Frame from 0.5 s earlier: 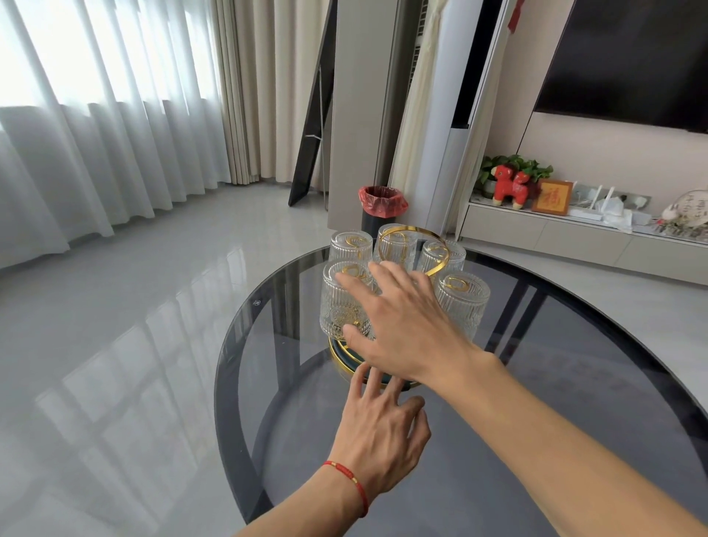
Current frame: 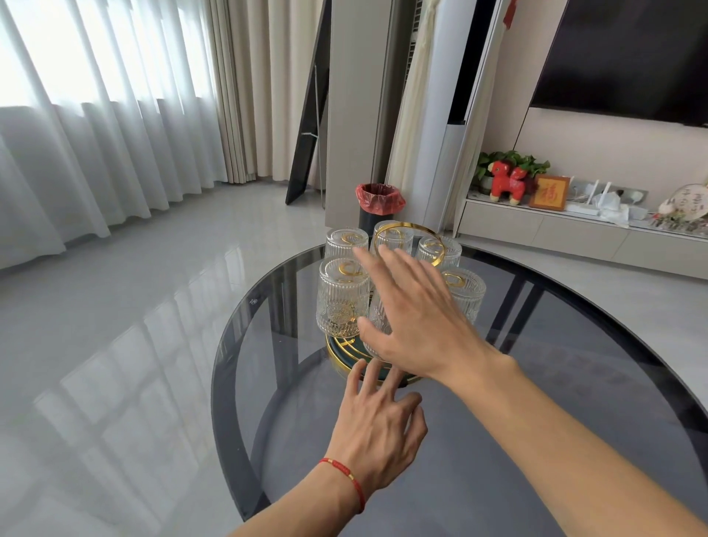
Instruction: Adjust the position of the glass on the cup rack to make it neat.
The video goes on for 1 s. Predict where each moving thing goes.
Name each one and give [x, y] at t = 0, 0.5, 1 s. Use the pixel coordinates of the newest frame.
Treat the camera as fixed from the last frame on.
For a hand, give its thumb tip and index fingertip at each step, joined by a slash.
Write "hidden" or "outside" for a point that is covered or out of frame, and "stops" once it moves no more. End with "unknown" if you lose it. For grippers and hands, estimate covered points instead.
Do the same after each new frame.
right hand: [361, 316]/[362, 247] [399, 318]/[393, 284] [407, 338]/[395, 294]

